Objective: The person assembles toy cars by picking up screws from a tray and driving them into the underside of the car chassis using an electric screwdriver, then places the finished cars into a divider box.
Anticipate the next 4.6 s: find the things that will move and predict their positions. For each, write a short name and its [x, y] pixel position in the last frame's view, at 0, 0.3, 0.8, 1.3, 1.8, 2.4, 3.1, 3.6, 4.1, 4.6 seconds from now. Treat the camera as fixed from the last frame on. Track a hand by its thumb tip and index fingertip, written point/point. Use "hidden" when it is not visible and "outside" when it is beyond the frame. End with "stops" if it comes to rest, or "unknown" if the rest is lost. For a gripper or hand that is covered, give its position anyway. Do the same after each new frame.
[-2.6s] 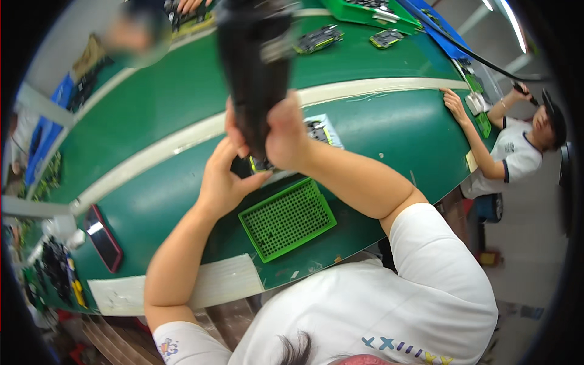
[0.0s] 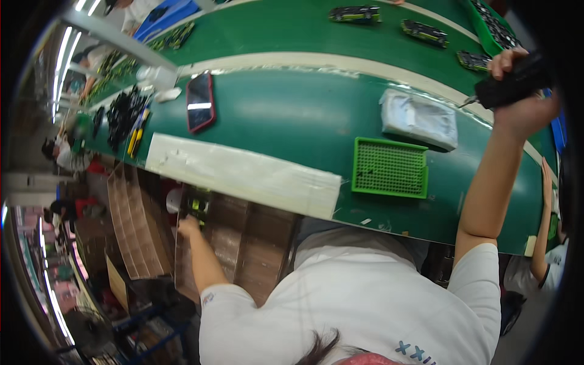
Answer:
black electric screwdriver: [511, 84] [533, 81] hidden [546, 107] [542, 115] [500, 156] [488, 150] [490, 151] [506, 139] [508, 103]
black and lime toy car: [425, 34] [425, 34] [432, 35] [442, 80] [427, 117] stops
left hand: [185, 215]/[185, 220] [179, 61]/[174, 59] [422, 42]/[422, 25] [424, 93]/[426, 67] [412, 132]/[417, 109] [421, 128]/[422, 108] [421, 125]/[423, 107] [421, 126]/[424, 108] [420, 129]/[421, 109] [417, 132]/[421, 112]

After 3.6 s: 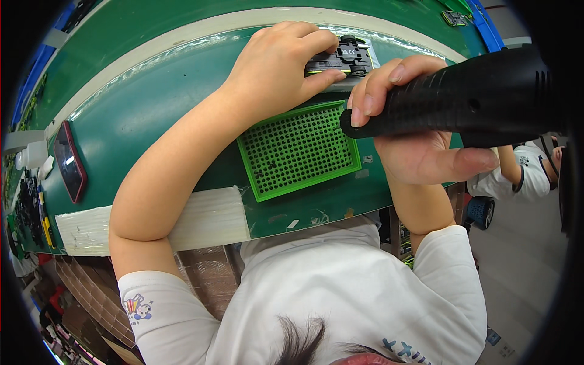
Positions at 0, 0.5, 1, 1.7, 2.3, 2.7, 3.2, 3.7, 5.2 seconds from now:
black electric screwdriver: [456, 99] [479, 77] [465, 22] [454, 25] [482, 65] [457, 123] [457, 119] [470, 114] outside
black and lime toy car: [333, 58] [333, 58] [334, 60] [334, 62] [336, 58] [335, 58] [333, 58] [328, 59] [314, 63]
left hand: [327, 73]/[326, 48] [326, 77]/[322, 50] [323, 83]/[322, 55] [320, 84]/[319, 55] [335, 76]/[328, 50] unknown
right hand: [494, 199]/[398, 75] [535, 179]/[453, 40] [530, 81]/outside [515, 61]/outside [547, 160]/[463, 27] [515, 211]/[426, 95] [506, 205]/[414, 101] [498, 211]/[409, 97] [492, 26]/outside

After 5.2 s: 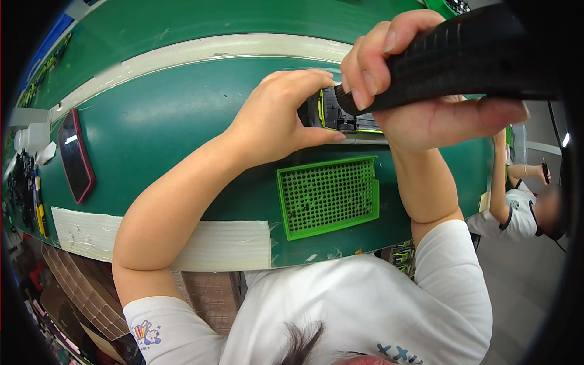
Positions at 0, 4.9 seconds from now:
black electric screwdriver: [452, 62] [462, 135]
left hand: [333, 137]/[330, 89] [377, 112]/[369, 94]
right hand: [524, 156]/[392, 41] [500, 160]/[471, 129]

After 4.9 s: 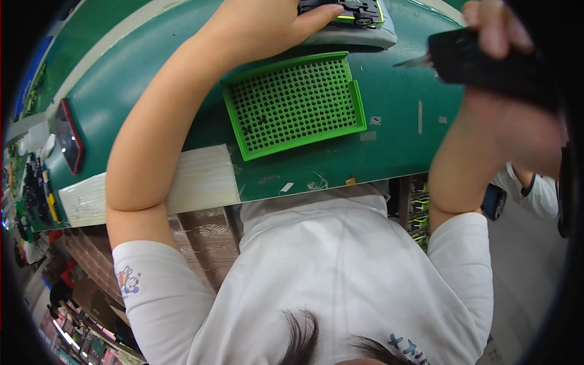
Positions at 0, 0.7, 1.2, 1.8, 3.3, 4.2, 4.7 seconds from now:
black electric screwdriver: [493, 66] [426, 78] [421, 74] [492, 46] hidden [493, 110] [459, 88]
black and lime toy car: [339, 11] [350, 20] [341, 15] [339, 10] [335, 17] [336, 12] [333, 12]
left hand: [329, 10]/outside [334, 13]/outside [332, 15]/outside [326, 20]/[322, 1] [317, 33]/[320, 9] [334, 19]/[327, 3] [332, 20]/[326, 3]
right hand: [544, 111]/[502, 56] [540, 240]/[386, 34] [523, 266]/[361, 37] unknown

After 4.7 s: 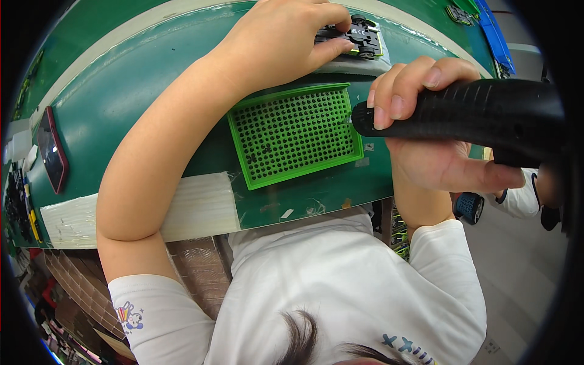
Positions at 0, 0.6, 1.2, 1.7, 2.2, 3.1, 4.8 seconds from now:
black electric screwdriver: [465, 111] [480, 117] [498, 74] hidden outside hidden [486, 8]
black and lime toy car: [345, 38] [333, 35] [333, 35] [314, 34] [310, 36] [18, 151] [150, 190]
left hand: [344, 46]/[336, 29] [364, 14]/[347, 3] [288, 69]/[270, 5] [289, 68]/[278, 12] [292, 67]/[281, 19] unknown
right hand: [508, 214]/[437, 80] [499, 216]/[421, 86] [545, 200]/[480, 36] unknown

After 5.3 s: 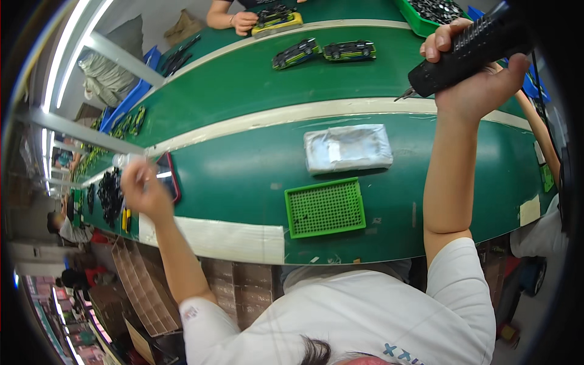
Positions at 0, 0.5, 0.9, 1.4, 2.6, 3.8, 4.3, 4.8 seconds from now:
black electric screwdriver: [465, 53] [480, 57] [469, 68] [447, 129] [386, 176] [414, 99] [418, 97] [395, 103]
black and lime toy car: [349, 51] [355, 53] [350, 118] [349, 144] stops
left hand: [151, 165]/[148, 162] [351, 68]/[348, 48] [343, 138]/[341, 112] [348, 160]/[346, 136] [351, 153]/[349, 137] [344, 159]/[345, 142] stops
right hand: [526, 73]/[449, 30] [538, 89]/[469, 35] [527, 65]/[469, 32] [543, 176]/[455, 105] [430, 241]/[355, 167] [493, 123]/[401, 79] [485, 110]/[400, 82] [407, 98]/[373, 104]

